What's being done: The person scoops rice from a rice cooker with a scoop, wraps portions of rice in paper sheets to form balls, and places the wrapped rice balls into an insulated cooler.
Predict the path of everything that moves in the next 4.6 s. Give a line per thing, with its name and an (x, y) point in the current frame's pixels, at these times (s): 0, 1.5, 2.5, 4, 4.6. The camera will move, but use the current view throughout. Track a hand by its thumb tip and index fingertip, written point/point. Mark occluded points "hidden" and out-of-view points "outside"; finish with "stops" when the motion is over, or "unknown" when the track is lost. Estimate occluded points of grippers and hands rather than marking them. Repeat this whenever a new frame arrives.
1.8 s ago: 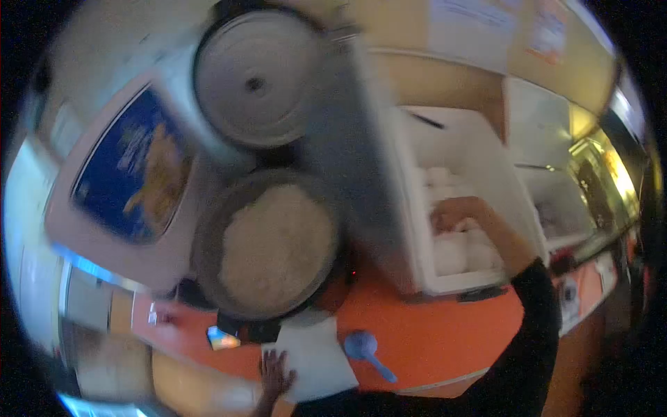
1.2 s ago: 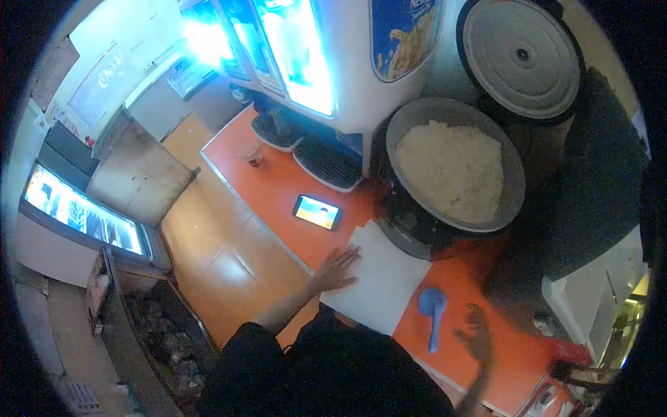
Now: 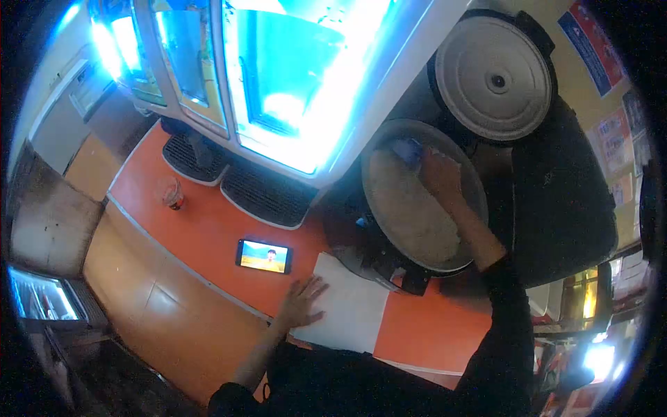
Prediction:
blue plastic rice scoop: (409, 154) (386, 188) (411, 226) (337, 308) (364, 314)
left hand: (324, 314)/(326, 287) (411, 300)/(365, 271) (407, 292)/(367, 262) (331, 324)/(329, 278) (324, 331)/(321, 291)
right hand: (425, 165)/(428, 148) (407, 195)/(408, 177) (430, 240)/(431, 227) (337, 314)/(347, 298) (369, 316)/(379, 305)

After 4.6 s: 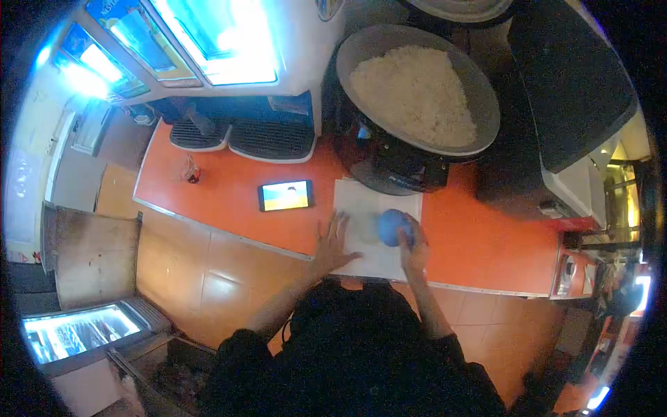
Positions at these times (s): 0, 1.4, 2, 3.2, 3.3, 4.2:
blue plastic rice scoop: (394, 227) (443, 239) stops
white paper rice wrapper: (373, 228) (371, 234) (360, 250) (370, 247) (369, 252) (377, 249)
left hand: (360, 258)/(346, 215) (341, 221)/(342, 222) (323, 248)/(324, 261) (376, 239)/(381, 231) (374, 249)/(382, 240) (367, 260)/(376, 240)
right hand: (400, 229)/(408, 216) (407, 225)/(409, 232) (389, 254)/(392, 236) (380, 259)/(372, 246) (380, 260)/(373, 249) (419, 240)/(417, 220)

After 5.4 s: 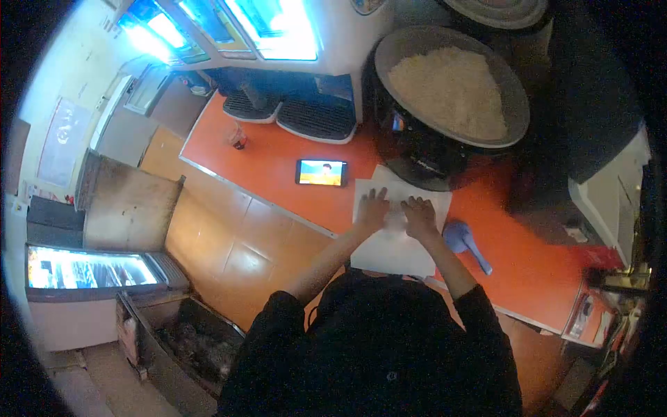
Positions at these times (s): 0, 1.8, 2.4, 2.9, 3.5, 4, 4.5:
white paper rice wrapper: (395, 217) (418, 227) (440, 236) (541, 259) (580, 141) (574, 147) (570, 151)
left hand: (381, 215)/(384, 204) (421, 211)/(428, 211) (453, 231)/(450, 225) (549, 249)/(547, 238) (442, 223)/(437, 215) unknown
right hand: (407, 223)/(403, 204) (419, 233)/(422, 214) (443, 236)/(444, 233) (537, 270)/(528, 248) (579, 142)/(578, 133) unknown

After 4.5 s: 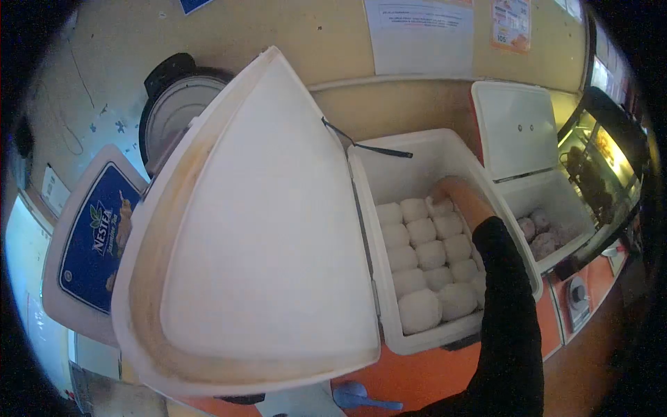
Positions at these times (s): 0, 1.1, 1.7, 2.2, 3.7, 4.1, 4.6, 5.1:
blue plastic rice scoop: (355, 396) (338, 378) (230, 286) (232, 318) (221, 343) (237, 348) (220, 296) (228, 319)
left hand: outside/(285, 416) (285, 416)/(277, 400) outside/(272, 400) stops
right hand: (429, 202)/(429, 197) (351, 392)/(359, 378) (238, 283)/(234, 264) (244, 316)/(233, 297) (233, 349)/(226, 326) (249, 351)/(248, 333) (239, 312)/(238, 299) (240, 319)/(239, 304)

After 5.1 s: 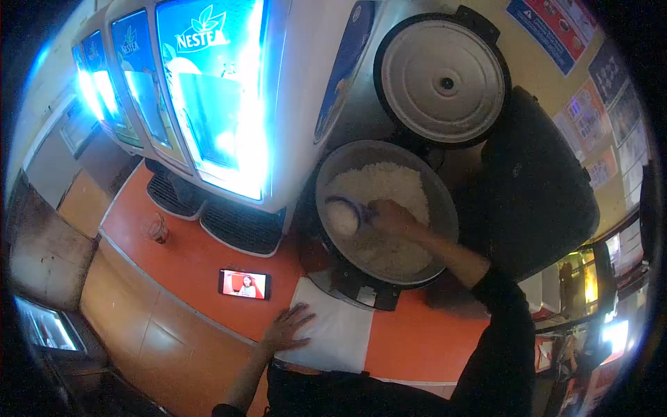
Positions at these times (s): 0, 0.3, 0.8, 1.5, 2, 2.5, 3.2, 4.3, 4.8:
blue plastic rice scoop: (347, 214) (352, 225) (384, 224) (344, 330) (319, 328) (329, 332) (394, 343) stops
left hand: (311, 342)/(314, 316) (311, 342)/(314, 317) (312, 346)/(314, 318) (313, 351)/(311, 307) (314, 352)/(315, 307) (310, 351)/(311, 307) (307, 359)/(306, 353) (297, 311)/(301, 315) (294, 322)/(294, 332)
right hand: (370, 221)/(368, 207) (374, 236)/(378, 223) (408, 252)/(406, 248) (349, 345)/(353, 335) (317, 337)/(331, 320) (330, 333)/(345, 318) (352, 350)/(369, 337) (364, 330)/(363, 330) (362, 337)/(362, 335)

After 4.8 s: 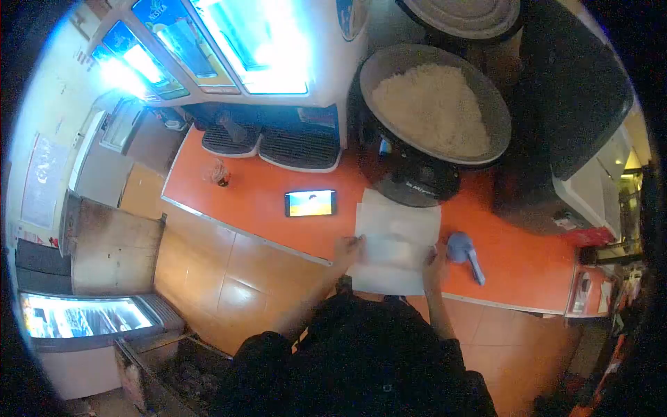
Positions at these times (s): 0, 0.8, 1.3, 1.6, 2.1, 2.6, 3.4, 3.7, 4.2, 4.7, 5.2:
white paper rice wrapper: (394, 252) (388, 261) (391, 254) (391, 249) (393, 250) (397, 249) (393, 244) (389, 232) (391, 246) (397, 241) (399, 244)
left hand: (363, 235)/(363, 247) (353, 251)/(355, 255) (375, 243)/(380, 232) (396, 233)/(399, 229) (393, 261)/(402, 243) (390, 264)/(399, 245) (372, 251)/(379, 241) (378, 236)/(382, 222) (380, 257)/(379, 244) (403, 240)/(390, 226) (403, 227)/(399, 226)
right hand: (432, 248)/(432, 247) (389, 272)/(391, 246) (395, 269)/(393, 250) (398, 265)/(396, 250) (407, 261)/(405, 250) (445, 246)/(443, 232) (415, 246)/(416, 232) (407, 238)/(405, 223) (410, 260)/(412, 242) (414, 251)/(420, 232) (411, 249)/(409, 232)

